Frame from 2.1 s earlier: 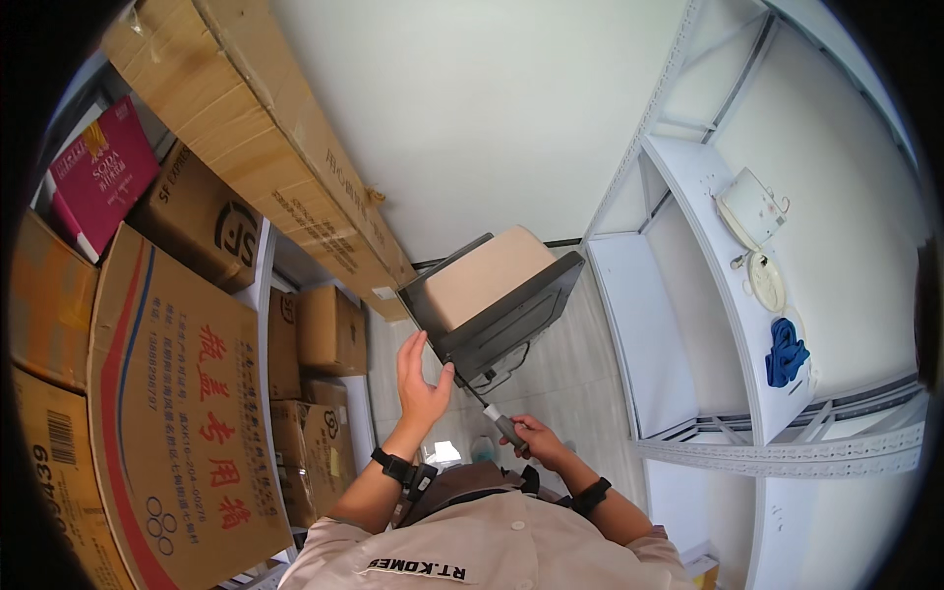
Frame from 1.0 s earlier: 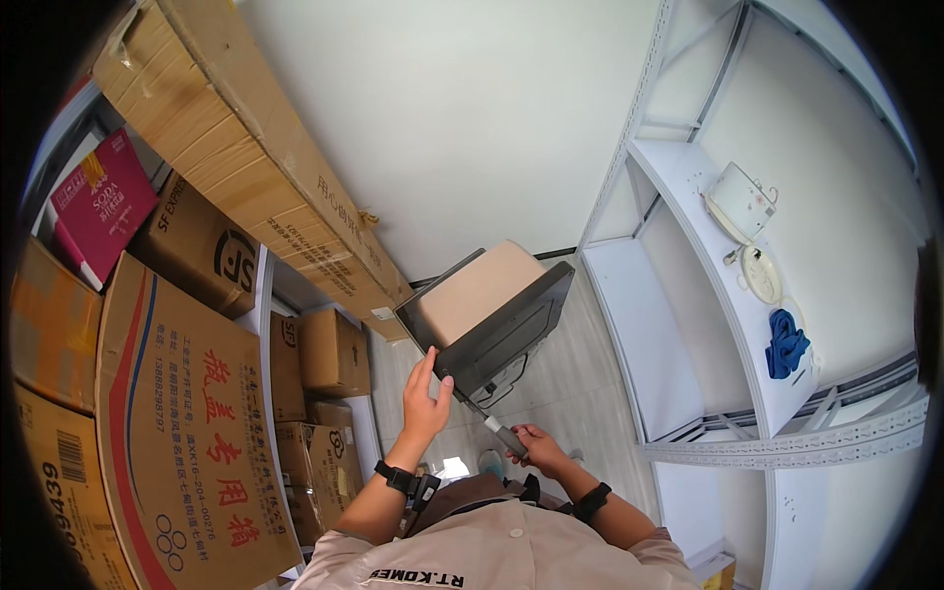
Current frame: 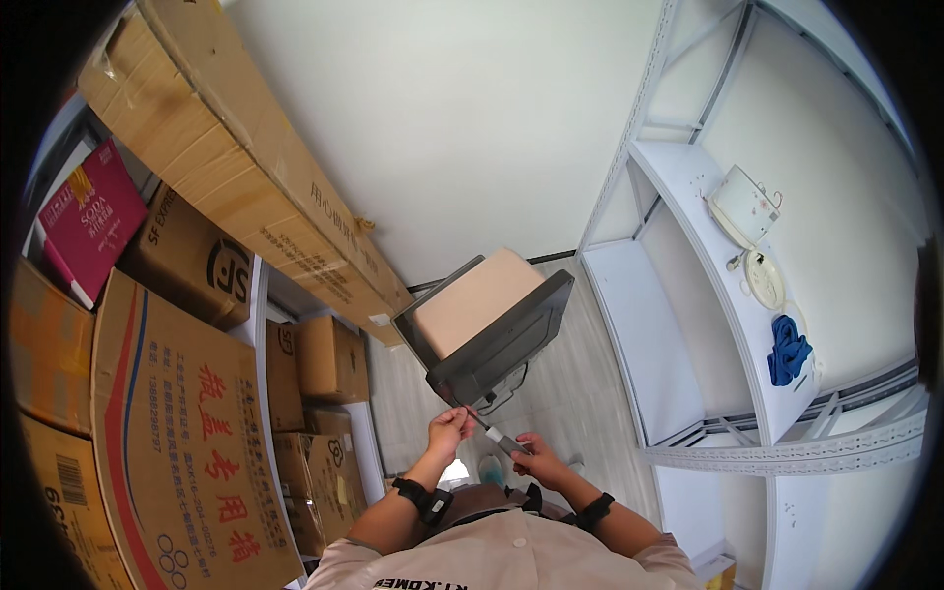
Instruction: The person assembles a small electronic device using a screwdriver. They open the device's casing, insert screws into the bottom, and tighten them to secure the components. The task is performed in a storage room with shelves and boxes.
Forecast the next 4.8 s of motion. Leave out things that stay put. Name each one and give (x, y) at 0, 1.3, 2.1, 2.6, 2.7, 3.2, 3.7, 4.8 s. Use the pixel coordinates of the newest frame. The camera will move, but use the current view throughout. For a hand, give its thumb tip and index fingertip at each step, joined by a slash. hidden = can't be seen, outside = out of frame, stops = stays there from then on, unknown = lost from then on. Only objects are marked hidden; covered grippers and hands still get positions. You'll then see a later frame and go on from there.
gray-handled screwdriver: (496, 435) (512, 443) (556, 450) (689, 482) (715, 489) (765, 518) (773, 557) (783, 579)
left hand: (462, 410)/(468, 410) (455, 402)/(465, 400) (511, 407)/(518, 407) (678, 433)/(680, 429) (708, 441)/(710, 438) (765, 473)/(761, 474) (779, 511)/(771, 511) (781, 520)/(787, 508)
right hand: (518, 443)/(515, 441) (528, 460)/(529, 450) (572, 470)/(572, 458) (691, 502)/(693, 489) (715, 511)/(718, 498) (772, 539)/(770, 533) (778, 582)/(775, 577) outside

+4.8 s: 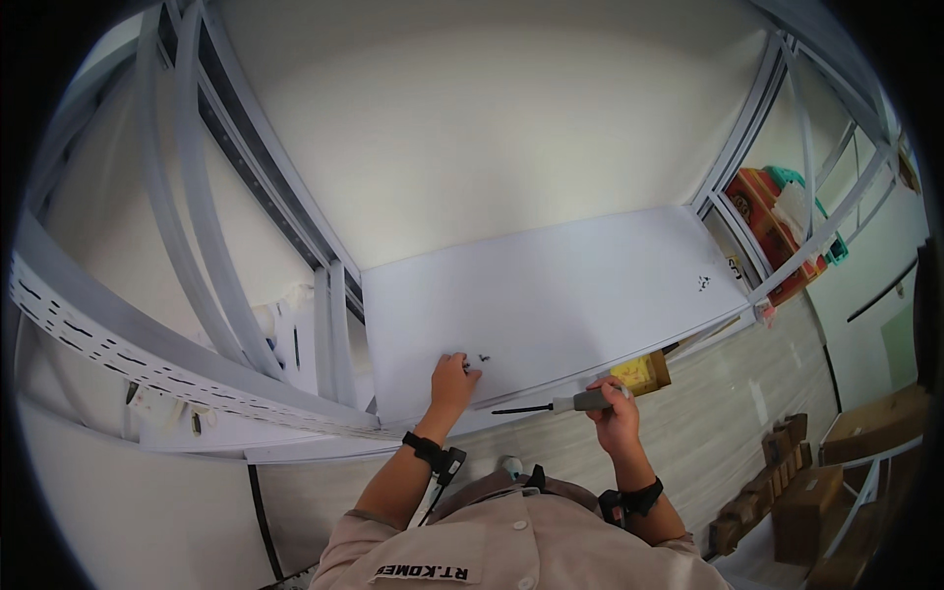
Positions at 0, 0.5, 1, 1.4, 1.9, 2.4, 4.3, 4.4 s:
gray-handled screwdriver: (563, 404) (591, 409) (588, 413) (585, 414) (576, 408) (560, 393) stops
left hand: (478, 374)/(465, 359) (495, 358)/(481, 353) (489, 353)/(477, 358) (482, 352)/(471, 357) (409, 326)/(418, 339) (421, 331)/(424, 342) (409, 356)/(411, 371) (408, 357)/(409, 372)
right hand: (608, 383)/(597, 388) (632, 393)/(622, 396) (626, 398)/(617, 399) (624, 397)/(615, 399) (613, 388)/(604, 391) (596, 372)/(589, 376) stops

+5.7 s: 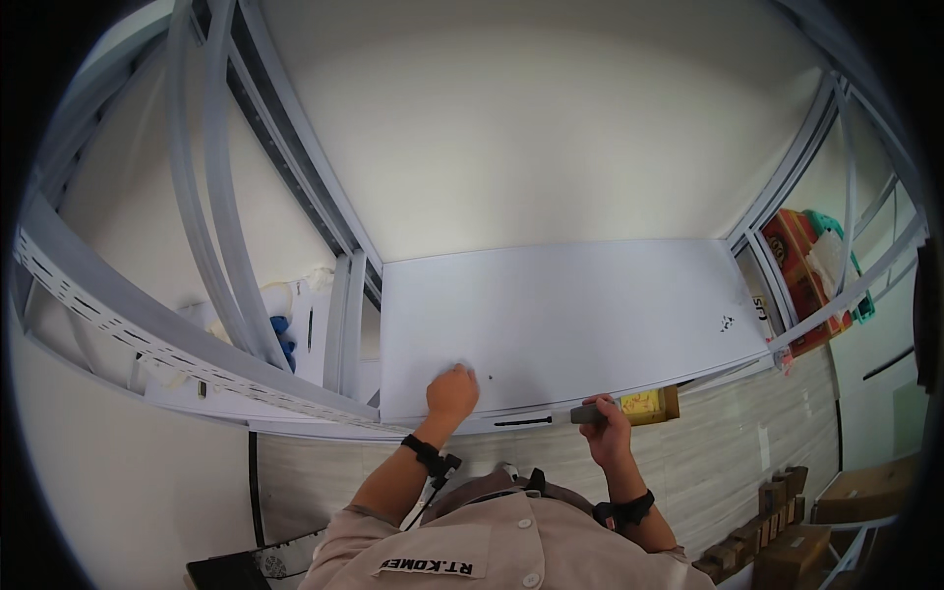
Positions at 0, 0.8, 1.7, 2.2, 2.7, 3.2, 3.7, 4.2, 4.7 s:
gray-handled screwdriver: (563, 417) (568, 419) (513, 424) (365, 498) (304, 570) outside stops
left hand: (476, 375)/(462, 382) (488, 373)/(478, 380) (417, 399)/(428, 412) (290, 504)/(306, 510) (259, 584)/(271, 589) outside outside outside outside
right hand: (602, 401)/(595, 404) (609, 401)/(600, 404) (563, 414)/(545, 406) (403, 483)/(395, 476) (326, 554)/(320, 552) outside outside stops

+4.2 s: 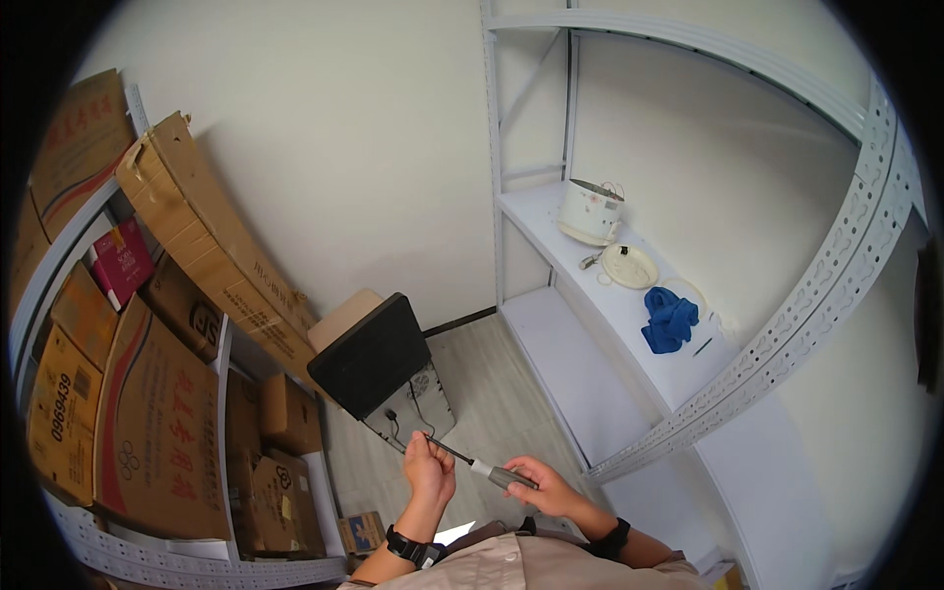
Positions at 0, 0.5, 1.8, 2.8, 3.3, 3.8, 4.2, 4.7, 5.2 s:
gray-handled screwdriver: (482, 468) (468, 468) (444, 405) (463, 391) stops
left hand: (415, 431)/(426, 438) (405, 437)/(415, 444) (408, 388)/(411, 393) (437, 371)/(433, 374) stops
right hand: (511, 484)/(503, 471) (496, 480)/(487, 470) (456, 409)/(456, 404) (471, 394)/(471, 398) (468, 393)/(467, 397) (467, 390)/(465, 395) (468, 388)/(464, 394) (466, 387)/(472, 391) (473, 383)/(472, 390)

